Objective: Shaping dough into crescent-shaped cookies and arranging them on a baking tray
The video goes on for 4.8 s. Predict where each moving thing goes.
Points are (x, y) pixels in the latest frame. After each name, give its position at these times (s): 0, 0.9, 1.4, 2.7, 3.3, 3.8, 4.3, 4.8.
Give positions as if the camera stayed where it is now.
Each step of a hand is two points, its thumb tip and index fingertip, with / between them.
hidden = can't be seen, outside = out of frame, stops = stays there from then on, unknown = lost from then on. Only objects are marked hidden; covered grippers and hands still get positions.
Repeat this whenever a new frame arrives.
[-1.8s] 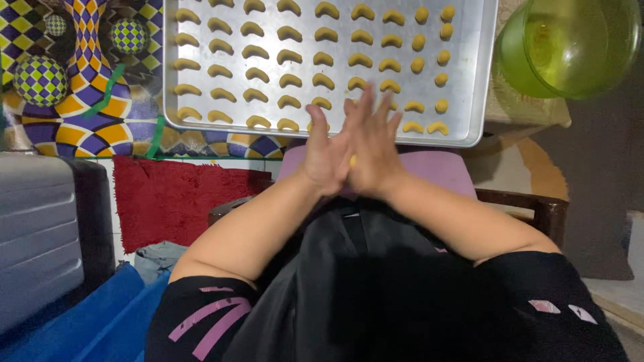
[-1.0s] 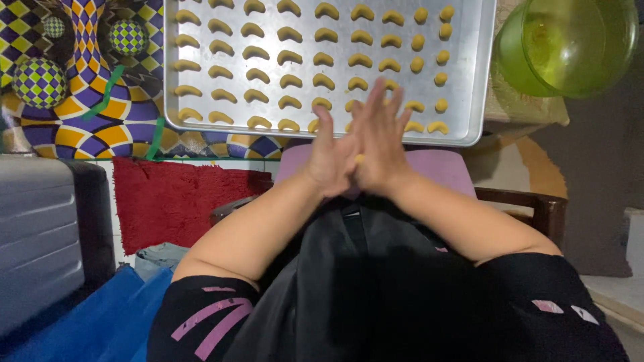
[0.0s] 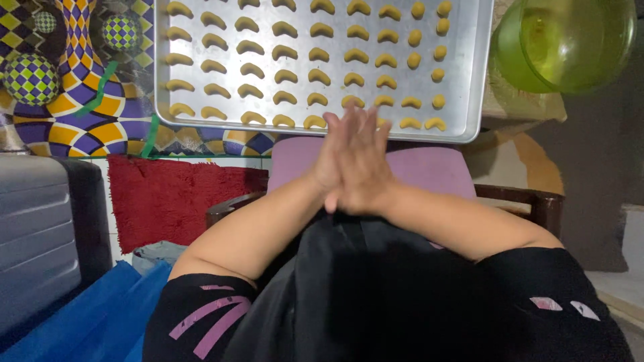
left hand: (324, 107)/(369, 106) (315, 113)/(365, 106) (307, 103)/(368, 86) (344, 115)/(381, 107) (368, 94)/(424, 78) (377, 92)/(422, 84) (393, 91)/(438, 95) (390, 77)/(428, 76)
right hand: (321, 213)/(345, 120) (317, 218)/(332, 131) (324, 170)/(356, 101) (367, 136)/(400, 76) (388, 196)/(419, 104) (416, 115)/(455, 59) (401, 131)/(447, 62) (387, 186)/(411, 99)

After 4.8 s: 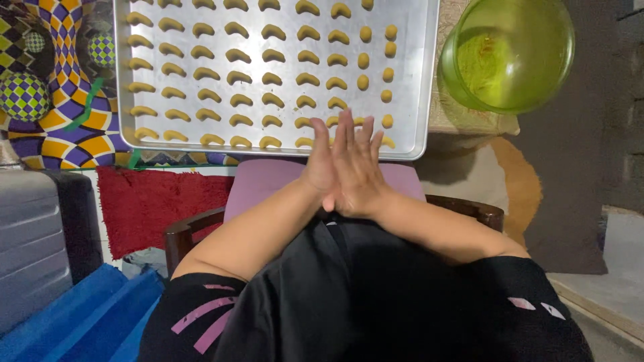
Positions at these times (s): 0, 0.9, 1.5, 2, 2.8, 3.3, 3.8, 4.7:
yellow dough piece: hidden hidden hidden hidden (341, 169) (350, 154) (342, 160) (340, 159)
left hand: (312, 114)/(361, 106) (301, 115)/(359, 99) (317, 112)/(364, 96) (303, 113)/(360, 104) (308, 119)/(361, 99) (308, 126)/(346, 106) (307, 116)/(365, 90) (311, 116)/(363, 85)
right hand: (322, 210)/(344, 129) (338, 160)/(367, 101) (318, 192)/(349, 115) (325, 205)/(345, 123) (327, 200)/(347, 112) (348, 154)/(383, 83) (338, 185)/(359, 104) (335, 182)/(359, 105)

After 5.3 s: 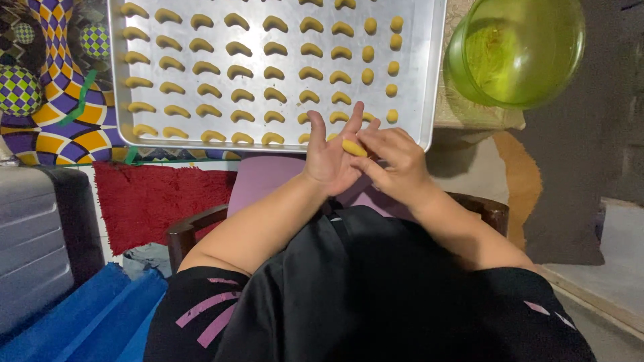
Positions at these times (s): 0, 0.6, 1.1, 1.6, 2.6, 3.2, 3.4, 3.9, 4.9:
yellow dough piece: (354, 148) (367, 132) (377, 121) (370, 99) stops
yellow dough piece: (367, 75) (367, 75) (367, 75) (367, 75) (367, 75) (367, 75) (367, 75) (350, 93) hidden
left hand: (305, 116)/(359, 104) (365, 123)/(358, 102) (331, 103)/(326, 92) (317, 100)/(316, 93) (318, 100)/(315, 95) (318, 103)/(316, 97) (318, 101)/(316, 95) (314, 93)/(321, 93) (319, 114)/(368, 108)
right hand: (349, 159)/(355, 136) (356, 160)/(361, 164) (376, 127)/(378, 117) (372, 105)/(374, 93) (364, 119)/(368, 105) (360, 123)/(366, 108) (365, 94)/(374, 83) (353, 99)/(350, 87) (351, 131)/(386, 80)

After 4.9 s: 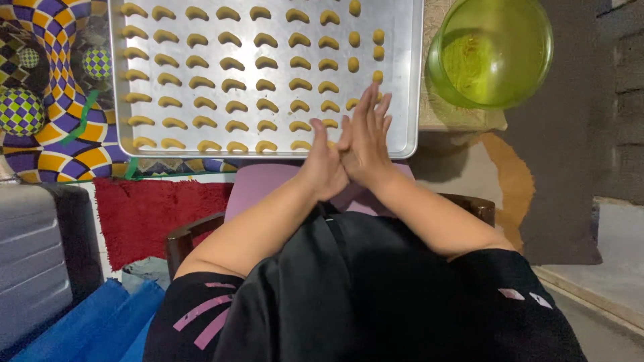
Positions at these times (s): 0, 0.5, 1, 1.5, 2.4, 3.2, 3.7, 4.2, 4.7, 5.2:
left hand: (308, 122)/(354, 116) (310, 115)/(365, 116) (295, 119)/(354, 105) (326, 116)/(384, 124) (294, 119)/(347, 112) (296, 121)/(355, 116) (319, 133)/(375, 146) (308, 122)/(367, 122) (295, 116)/(355, 107) (308, 125)/(364, 124)
right hand: (340, 138)/(369, 90) (307, 211)/(337, 124) (335, 176)/(337, 119) (322, 143)/(367, 95) (308, 206)/(335, 122) (322, 162)/(354, 110) (324, 164)/(369, 96) (302, 214)/(328, 132) (311, 181)/(346, 118) (336, 144)/(369, 92)

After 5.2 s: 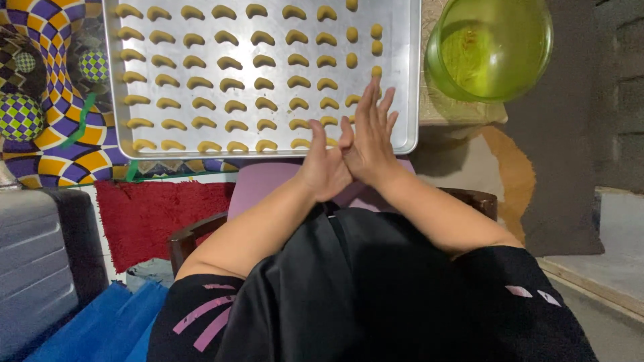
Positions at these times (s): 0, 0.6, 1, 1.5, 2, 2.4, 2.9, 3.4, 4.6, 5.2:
yellow dough piece: hidden hidden hidden (345, 159) hidden hidden hidden (334, 170) hidden hidden
left hand: (307, 122)/(363, 119) (301, 121)/(354, 116) (302, 118)/(353, 112) (293, 112)/(351, 102) (308, 119)/(355, 114) (308, 119)/(355, 113) (310, 108)/(353, 98) (298, 113)/(346, 100) (300, 107)/(358, 102) (304, 120)/(352, 111)
right hand: (336, 140)/(367, 86) (311, 208)/(326, 132) (310, 204)/(328, 129) (321, 159)/(338, 111) (344, 124)/(363, 83) (343, 122)/(367, 84) (303, 185)/(339, 110) (315, 193)/(337, 121) (313, 185)/(337, 116) (336, 133)/(364, 83)

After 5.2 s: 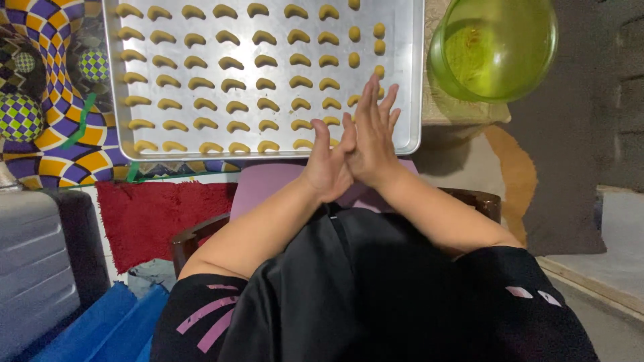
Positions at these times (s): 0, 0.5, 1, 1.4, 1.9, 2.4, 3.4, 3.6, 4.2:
left hand: (308, 122)/(356, 112) (315, 106)/(372, 102) (298, 113)/(354, 106) (304, 114)/(359, 106) (296, 122)/(347, 105) (307, 111)/(341, 88) (304, 107)/(341, 85) (302, 122)/(355, 90) (292, 120)/(352, 98)
right hand: (340, 134)/(368, 84) (319, 162)/(342, 107) (323, 203)/(338, 126) (322, 200)/(338, 124) (327, 169)/(357, 103) (333, 167)/(365, 96) (338, 170)/(359, 94) (333, 188)/(348, 107) (331, 150)/(369, 87)

